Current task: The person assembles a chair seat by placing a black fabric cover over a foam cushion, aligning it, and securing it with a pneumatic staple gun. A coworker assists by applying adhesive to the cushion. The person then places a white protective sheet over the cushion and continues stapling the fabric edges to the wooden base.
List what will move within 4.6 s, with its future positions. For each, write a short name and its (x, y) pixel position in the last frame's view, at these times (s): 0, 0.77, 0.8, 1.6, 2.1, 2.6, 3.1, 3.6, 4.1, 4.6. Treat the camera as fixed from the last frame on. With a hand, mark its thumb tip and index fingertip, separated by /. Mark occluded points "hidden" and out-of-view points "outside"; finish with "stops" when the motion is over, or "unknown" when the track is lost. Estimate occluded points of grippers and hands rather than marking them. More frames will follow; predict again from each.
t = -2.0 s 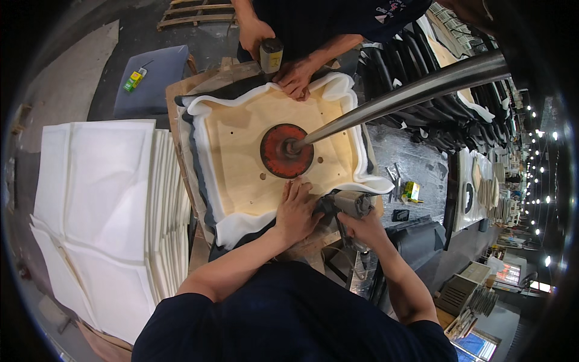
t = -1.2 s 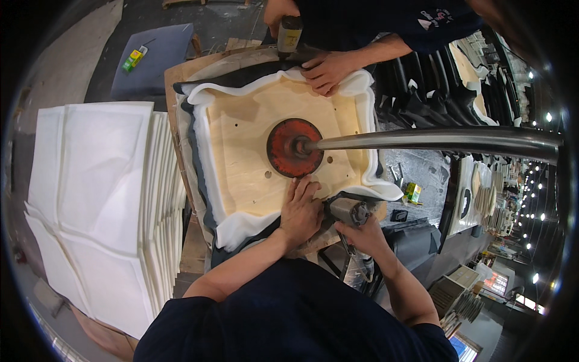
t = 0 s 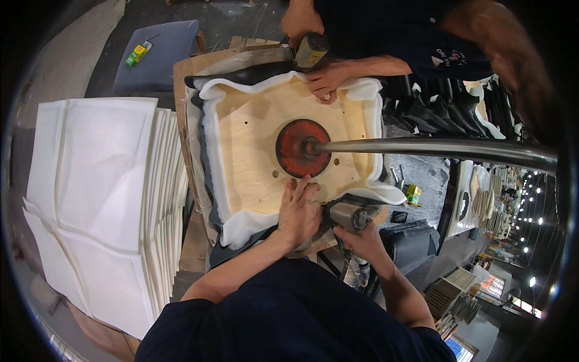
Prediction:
grey pneumatic staple gun: (349, 217) (346, 224) (345, 225) (346, 223) (338, 221) (342, 231) (337, 229) (331, 226) (334, 227) (327, 229)
left hand: (320, 212)/(315, 210) (315, 216)/(311, 211) (315, 215)/(311, 211) (312, 216)/(303, 211) (311, 214)/(305, 213) (301, 219)/(297, 208) (305, 213)/(301, 209) stops
right hand: (336, 230)/(340, 219) (333, 235)/(336, 227) (332, 236)/(335, 227) (332, 234)/(336, 225) (325, 231)/(329, 221) (327, 236)/(330, 231) (323, 236)/(328, 226) (317, 236)/(324, 221) (317, 236)/(323, 226) (311, 238)/(319, 225)

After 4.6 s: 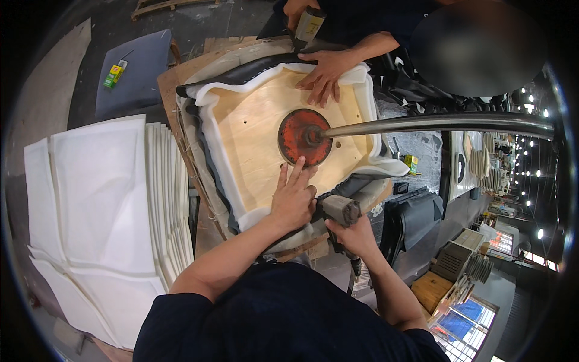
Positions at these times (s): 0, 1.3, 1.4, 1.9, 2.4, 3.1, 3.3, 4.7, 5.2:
grey pneumatic staple gun: (339, 211) (337, 207) (337, 207) (340, 212) (336, 205) (333, 209) (332, 224) (336, 249) (340, 242)
left hand: (312, 201)/(309, 199) (309, 200)/(308, 192) (309, 203)/(308, 185) (312, 206)/(306, 172) (311, 204)/(307, 172) (308, 211)/(306, 175) (298, 212)/(295, 180) (273, 222)/(271, 213) (312, 219)/(314, 210)
right hand: (326, 223)/(331, 209) (325, 219)/(328, 204) (325, 217)/(328, 203) (326, 224)/(329, 217) (325, 220)/(327, 210) (322, 221)/(326, 206) (318, 235)/(330, 208) (321, 254)/(337, 234) (327, 249)/(342, 226)

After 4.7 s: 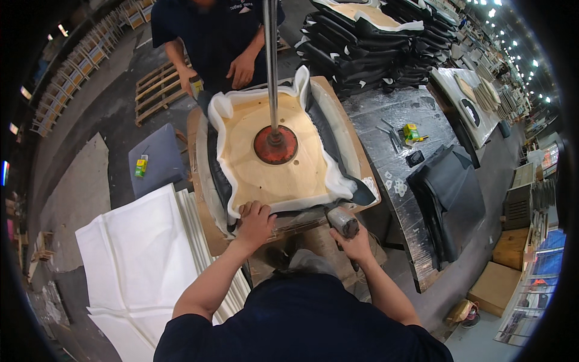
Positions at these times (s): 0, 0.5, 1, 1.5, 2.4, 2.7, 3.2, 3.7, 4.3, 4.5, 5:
grey pneumatic staple gun: (343, 223) (344, 215) (347, 214) (341, 189) (336, 188) (337, 184) (337, 184) (308, 206) (299, 206) (302, 206) (339, 196)
left hand: (278, 219)/(272, 211) (313, 207)/(311, 199) (315, 199)/(312, 197) (319, 193)/(317, 192) (292, 221)/(287, 215) (286, 219)/(280, 214) (287, 214)/(281, 214) (288, 209)/(281, 213) (287, 210)/(283, 212) (286, 208)/(282, 208) (314, 202)/(304, 192)
right hand: (329, 231)/(338, 209) (334, 225)/(338, 200) (335, 224)/(339, 206) (331, 196)/(334, 197) (324, 198)/(330, 189) (325, 194)/(332, 190) (328, 194)/(336, 193) (296, 216)/(299, 212) (288, 214)/(292, 207) (292, 218)/(298, 213) (326, 203)/(331, 202)

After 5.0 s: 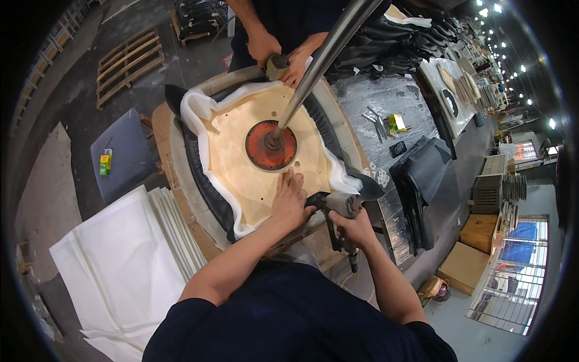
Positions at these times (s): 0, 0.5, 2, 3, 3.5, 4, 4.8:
grey pneumatic staple gun: (342, 205) (337, 205) (329, 203) (327, 202) (321, 203) (317, 207) (313, 209)
left hand: (312, 207)/(302, 197) (311, 206)/(306, 200) (308, 208)/(303, 204) (298, 212)/(293, 207) (298, 210)/(296, 203) (296, 208)/(292, 205) (286, 211)/(283, 199)
right hand: (330, 213)/(333, 210) (325, 214)/(330, 212) (320, 212)/(325, 203) (315, 215)/(319, 207) (309, 214)/(312, 206) (304, 217)/(310, 215) (300, 221)/(304, 216)

